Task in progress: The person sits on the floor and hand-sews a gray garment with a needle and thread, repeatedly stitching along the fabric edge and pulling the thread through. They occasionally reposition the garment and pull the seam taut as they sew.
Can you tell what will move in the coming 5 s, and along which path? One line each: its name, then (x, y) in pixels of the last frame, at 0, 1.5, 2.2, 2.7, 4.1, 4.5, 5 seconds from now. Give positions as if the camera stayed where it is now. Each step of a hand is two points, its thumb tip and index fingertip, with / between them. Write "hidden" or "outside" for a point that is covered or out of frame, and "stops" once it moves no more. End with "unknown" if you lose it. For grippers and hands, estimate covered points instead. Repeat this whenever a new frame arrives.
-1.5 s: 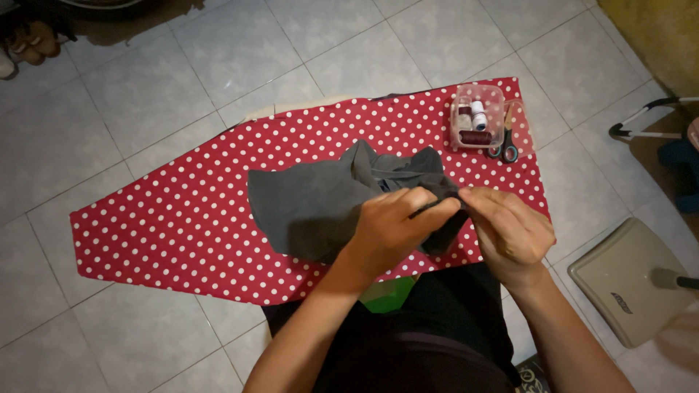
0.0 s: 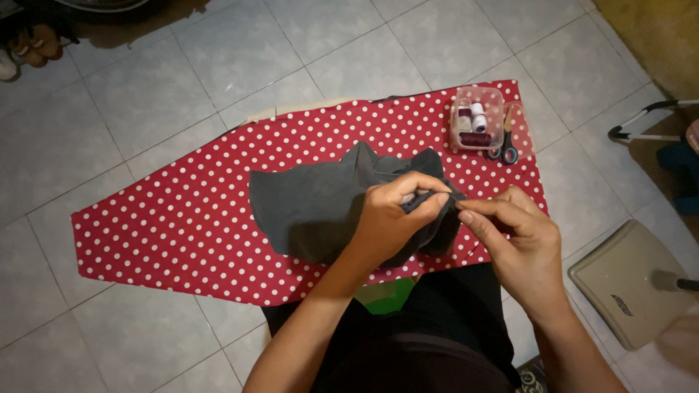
left hand: (443, 197)/(444, 189) (446, 214)/(444, 201) (453, 225)/(451, 206) (443, 211)/(446, 200) (440, 187)/(444, 189) (444, 200)/(443, 190) (443, 202)/(442, 196)

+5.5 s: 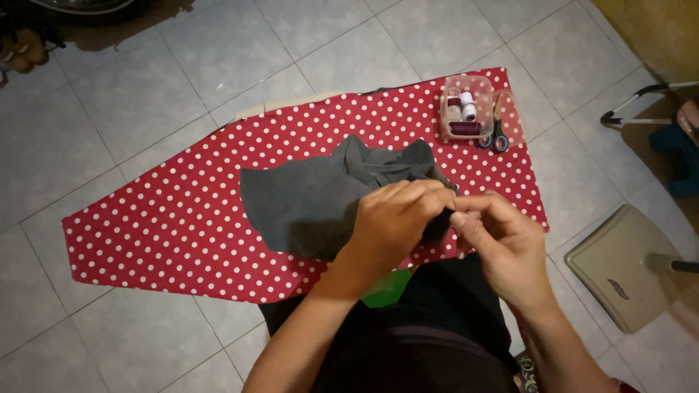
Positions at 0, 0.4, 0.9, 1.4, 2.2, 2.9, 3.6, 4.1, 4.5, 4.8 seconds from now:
left hand: (443, 208)/(448, 198) (446, 220)/(446, 204) (444, 226)/(447, 210) (438, 215)/(446, 203) (438, 232)/(448, 212) (447, 235)/(456, 208) (434, 210)/(440, 208) (433, 201)/(437, 196) (436, 208)/(450, 204) (437, 208)/(445, 204)
right hand: (457, 220)/(452, 207) (455, 226)/(453, 214) (454, 228)/(452, 218) (455, 231)/(453, 215) (464, 223)/(465, 217) (467, 221)/(468, 215) (493, 198)/(486, 163) (472, 201)/(466, 198) (482, 187)/(478, 186) (471, 187)/(465, 191)

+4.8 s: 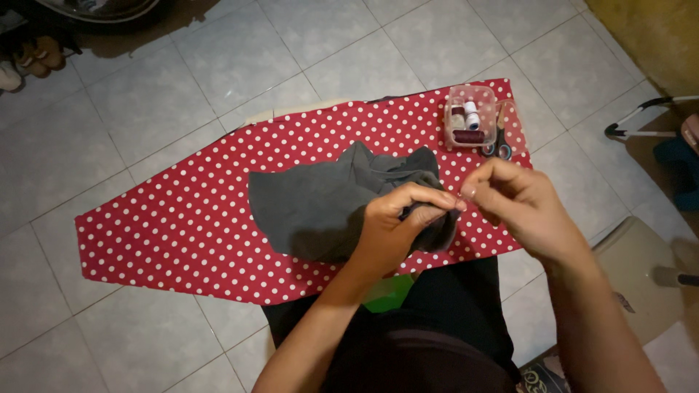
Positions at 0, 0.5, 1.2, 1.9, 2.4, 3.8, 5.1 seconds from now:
left hand: (440, 209)/(449, 205) (436, 205)/(442, 201) (427, 207)/(434, 198) (423, 208)/(427, 203) (419, 210)/(423, 205) (420, 204)/(422, 199) (410, 202)/(408, 191)
right hand: (474, 189)/(468, 194) (490, 179)/(485, 170) (461, 186)/(463, 182) (508, 107)/(500, 118) (457, 145)/(459, 150) (451, 190)/(451, 198) (456, 208)/(454, 203)

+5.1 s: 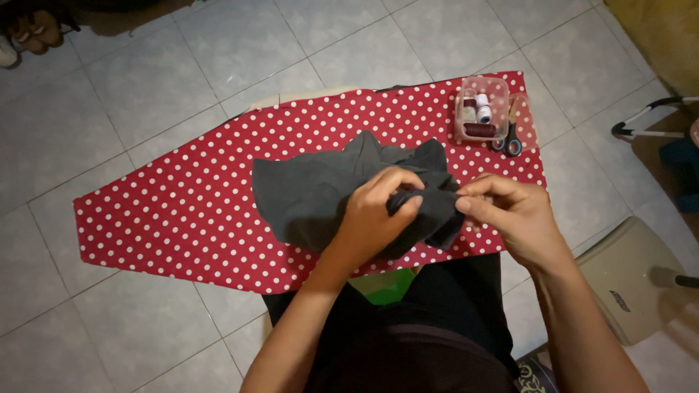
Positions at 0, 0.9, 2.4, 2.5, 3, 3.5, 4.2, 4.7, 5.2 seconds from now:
left hand: (416, 197)/(414, 185) (438, 193)/(437, 185) (438, 199)/(440, 188) (431, 192)/(438, 187) (435, 192)/(438, 190) (433, 192)/(437, 190) (436, 214)/(443, 201) (442, 222)/(443, 203) (438, 216)/(445, 200)
right hand: (462, 204)/(460, 199) (471, 195)/(473, 184) (500, 179)/(498, 163) (488, 199)/(484, 186) (463, 212)/(456, 203) (461, 213)/(456, 202) (457, 215)/(451, 213) (459, 215)/(459, 210) (471, 212)/(468, 202)

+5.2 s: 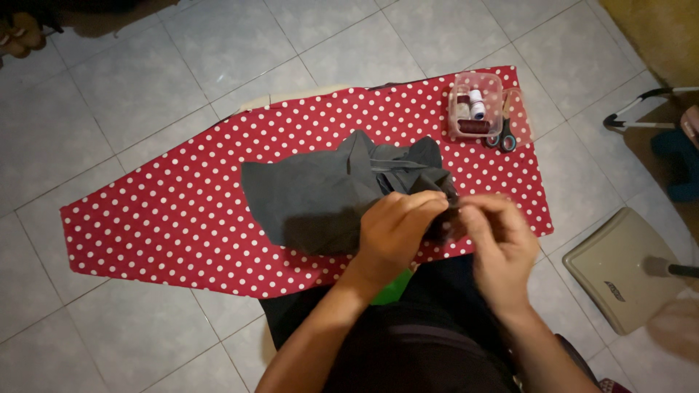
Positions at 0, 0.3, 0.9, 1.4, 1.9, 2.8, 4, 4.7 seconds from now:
sewing needle with thread: hidden hidden hidden hidden (444, 209) (444, 208) (497, 99) (463, 125)
left hand: (435, 216)/(442, 201) (428, 207)/(437, 198) (439, 212)/(447, 208) (440, 207)/(444, 204) (430, 201)/(439, 198) (427, 204)/(436, 195) stops
right hand: (468, 210)/(465, 201) (454, 210)/(457, 197) (476, 188)/(472, 193) (455, 197)/(451, 199) (431, 235)/(466, 203) (428, 238)/(433, 222) (502, 98)/(496, 105) (472, 127)/(468, 119)

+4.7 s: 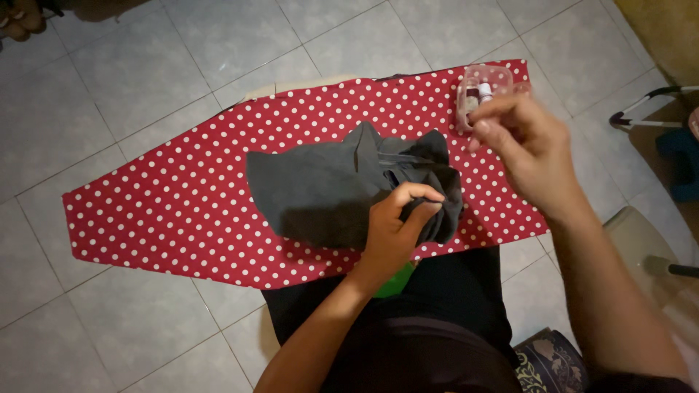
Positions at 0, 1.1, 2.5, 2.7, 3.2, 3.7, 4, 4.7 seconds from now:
sewing needle with thread: (472, 122) (459, 183) (488, 164) hidden hidden hidden hidden (457, 182)
left hand: (436, 205)/(437, 199) (433, 201)/(436, 194) (434, 202)/(437, 200) (426, 197)/(431, 195) (437, 194)/(437, 191) (444, 197)/(441, 185) (436, 204)/(428, 194) (427, 211)/(437, 203)
right hand: (481, 124)/(477, 115) (472, 174)/(465, 182) (499, 167)/(489, 159) (521, 178)/(503, 149) (475, 197)/(471, 195) (461, 205)/(464, 200) (475, 201)/(480, 196) (462, 218)/(459, 201)

